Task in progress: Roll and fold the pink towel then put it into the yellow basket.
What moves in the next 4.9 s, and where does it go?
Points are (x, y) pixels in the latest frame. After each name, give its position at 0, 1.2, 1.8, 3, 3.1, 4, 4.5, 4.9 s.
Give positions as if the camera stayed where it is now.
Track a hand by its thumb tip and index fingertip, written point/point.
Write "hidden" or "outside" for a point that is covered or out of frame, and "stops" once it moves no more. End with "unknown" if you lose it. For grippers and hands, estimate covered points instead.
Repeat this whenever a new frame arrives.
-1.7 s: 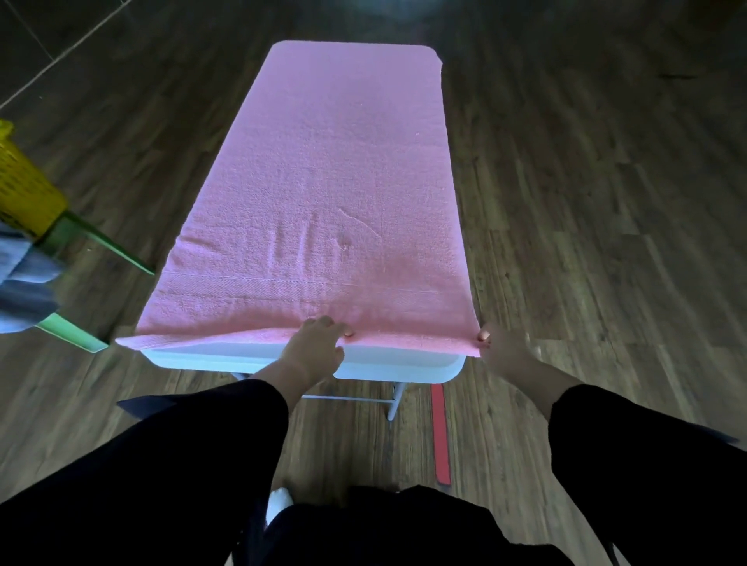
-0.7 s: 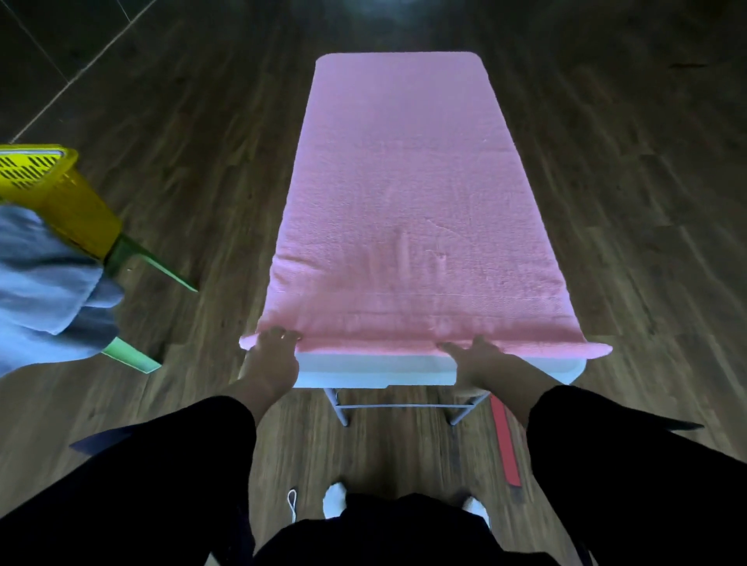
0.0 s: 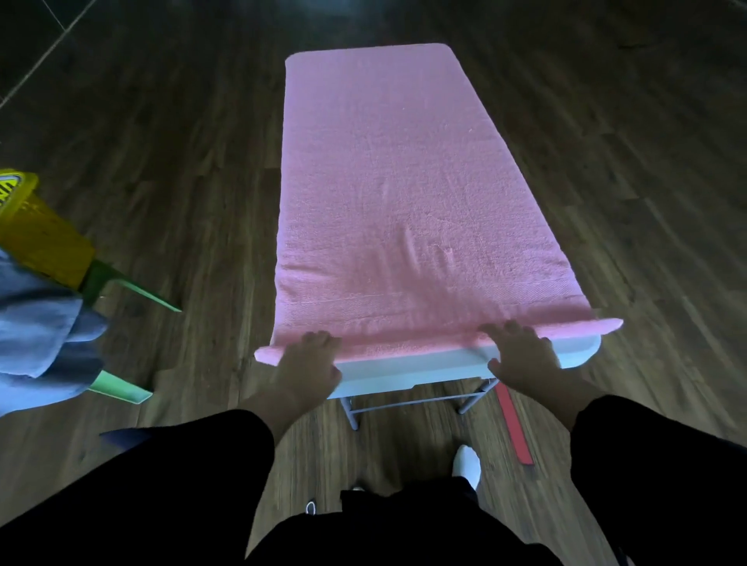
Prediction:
large pink bath towel: (403, 196) (419, 184) (415, 173) (409, 152) (408, 153) (410, 159) (409, 158) (412, 176)
left hand: (333, 363)/(338, 337) (331, 338)/(339, 319) (331, 325)/(331, 312) (346, 278)/(341, 258) (339, 270)/(339, 257) (350, 272)/(351, 266) (359, 271)/(356, 254) (357, 285)/(354, 288)
right hand: (497, 360)/(481, 328) (553, 310)/(544, 289) (550, 303)/(546, 287) (515, 268)/(506, 246) (511, 257)/(506, 242) (513, 264)/(508, 253) (502, 262)/(502, 247) (507, 265)/(504, 268)

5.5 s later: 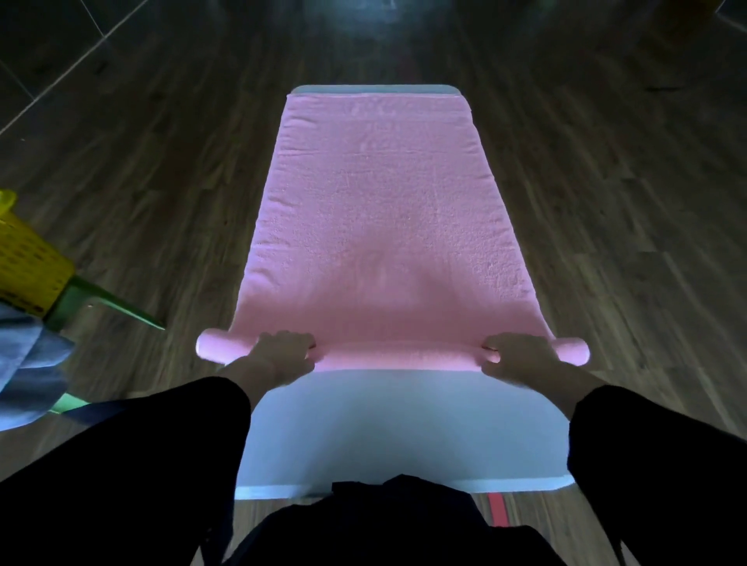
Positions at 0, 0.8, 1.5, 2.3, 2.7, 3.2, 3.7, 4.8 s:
large pink bath towel: (385, 240) (385, 253) (384, 257) (384, 268) (384, 255) (385, 260) (386, 282) (388, 296)
left hand: (311, 356)/(312, 344) (315, 361)/(301, 364) (320, 353)/(311, 351) (324, 358)/(306, 357) (328, 351)/(320, 323) (333, 357)/(328, 318) (327, 333)/(323, 313) (331, 357)/(332, 341)
right hand: (481, 359)/(482, 347) (484, 358)/(479, 348) (479, 359)/(480, 350) (477, 353)/(479, 342) (478, 354)/(475, 325) (470, 353)/(475, 320) (477, 328)/(481, 317) (482, 361)/(480, 344)

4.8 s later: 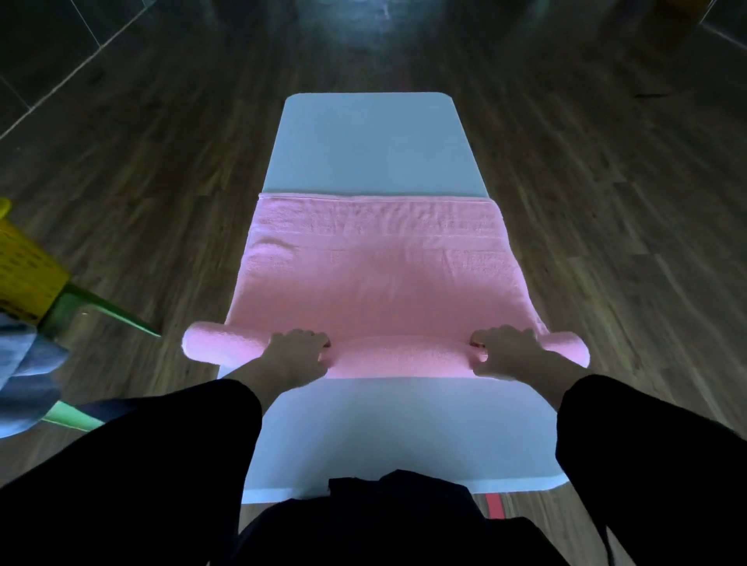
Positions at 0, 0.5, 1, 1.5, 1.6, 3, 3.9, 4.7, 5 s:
large pink bath towel: (382, 299) (381, 302) (383, 304) (382, 316) (382, 318) (385, 307) (384, 266) (363, 382) (382, 437)
left hand: (325, 360)/(326, 344) (322, 358)/(320, 331) (334, 356)/(327, 319) (334, 337)/(324, 317) (331, 360)/(323, 323) (325, 343)/(318, 296) (300, 280)/(307, 249) (293, 370)/(313, 332) (331, 390)/(354, 361)
right hand: (475, 362)/(473, 345) (470, 358)/(470, 329) (473, 355)/(470, 318) (469, 332)/(472, 310) (463, 363)/(469, 323) (468, 341)/(466, 293) (459, 286)/(461, 256) (457, 361)/(439, 328) (423, 364)/(395, 342)

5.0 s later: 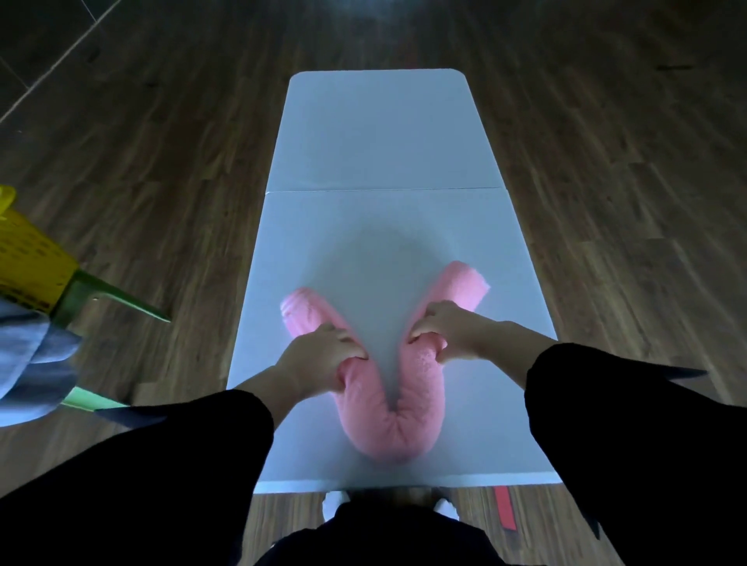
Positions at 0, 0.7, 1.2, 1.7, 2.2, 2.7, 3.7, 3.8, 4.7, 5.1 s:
large pink bath towel: (394, 429) (406, 420) (372, 398) (384, 353) (386, 358) (321, 384) outside outside outside outside
left hand: (344, 383)/(366, 354) (318, 391)/(327, 337) (293, 394)/(325, 315) (357, 387)/(323, 330) (326, 402)/(340, 327) (257, 458)/(255, 404) outside outside outside outside
right hand: (436, 357)/(407, 335) (404, 350)/(403, 295) (386, 380)/(351, 335) (429, 382)/(401, 300) (450, 378)/(411, 303) (390, 380)/(349, 334) outside outside outside outside

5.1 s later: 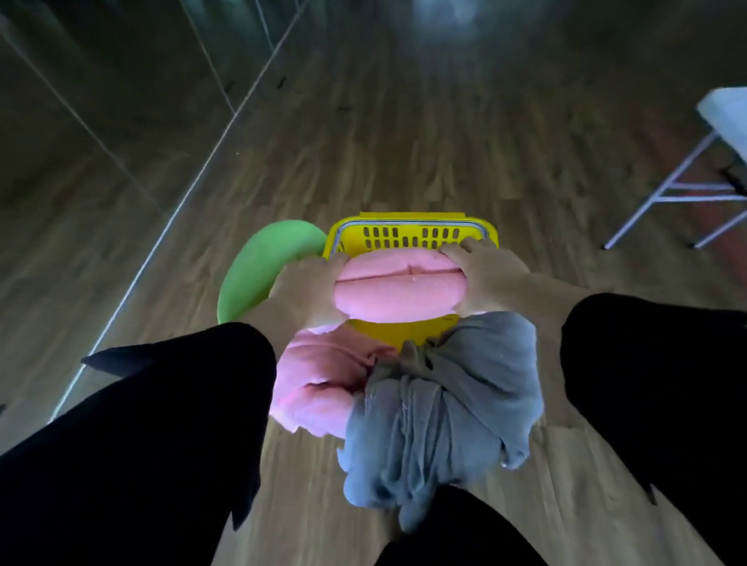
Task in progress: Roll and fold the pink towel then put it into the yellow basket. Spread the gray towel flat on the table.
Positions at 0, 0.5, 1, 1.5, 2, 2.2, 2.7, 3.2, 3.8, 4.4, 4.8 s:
large pink bath towel: (399, 285) (405, 267) (407, 290) (407, 300) (407, 303) (406, 300) (394, 299) (394, 299) (394, 299) hidden hidden
second pink towel: (321, 379) (321, 379) (321, 379) (321, 379) (321, 379) (321, 379) (321, 379) (285, 375) (264, 385) (391, 286) outside
left hand: (347, 315)/(347, 274) (359, 282)/(363, 250) (370, 288)/(376, 270) (373, 303)/(381, 281) (370, 298)/(381, 276) (375, 304)/(379, 276) (349, 283)/(352, 268) (269, 353)/(272, 344) (253, 333)/(265, 332) outside unknown
right hand: (455, 312)/(440, 249) (445, 291)/(439, 243) (434, 306)/(434, 273) (438, 300)/(434, 280) (445, 303)/(437, 279) (441, 309)/(440, 282) (404, 284)/(408, 283) (309, 365)/(308, 329) (316, 347)/(320, 354) outside unknown

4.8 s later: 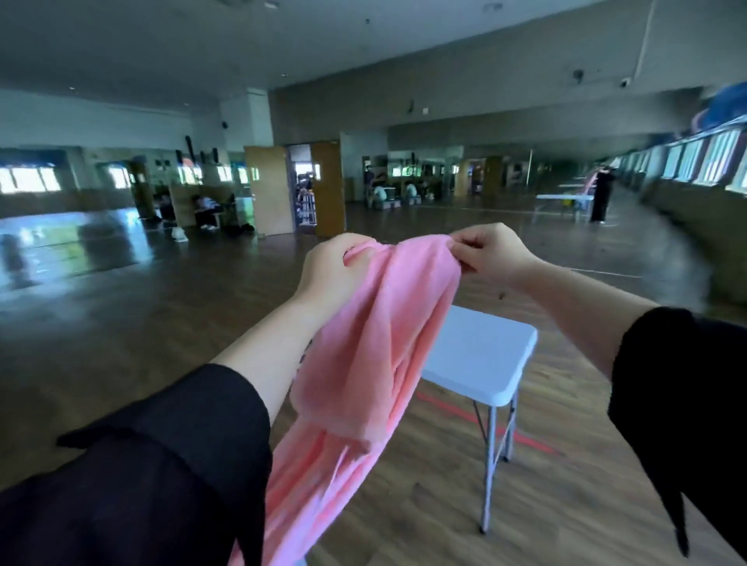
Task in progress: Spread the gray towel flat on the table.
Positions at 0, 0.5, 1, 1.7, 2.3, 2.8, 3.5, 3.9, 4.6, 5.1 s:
second pink towel: (356, 391) (514, 368) (483, 364) (310, 318) (215, 295) (161, 286) (193, 269) (198, 258) (184, 263) (172, 265)
left hand: (365, 250)/(377, 242) (534, 230)/(538, 226) (463, 237)/(465, 236) (296, 232)/(302, 232) (212, 207)/(217, 208) (154, 200)/(158, 202) (177, 209)/(175, 210) (194, 205)/(189, 206) (179, 199)/(180, 204) (171, 199)/(170, 201)
right hand: (452, 248)/(448, 257) (619, 223)/(612, 223) (524, 246)/(522, 250) (318, 233)/(318, 234) (240, 222)/(238, 220) (185, 225)/(193, 227) (177, 196)/(182, 202) (184, 188)/(188, 193) (183, 201)/(186, 206) (177, 205)/(177, 208)

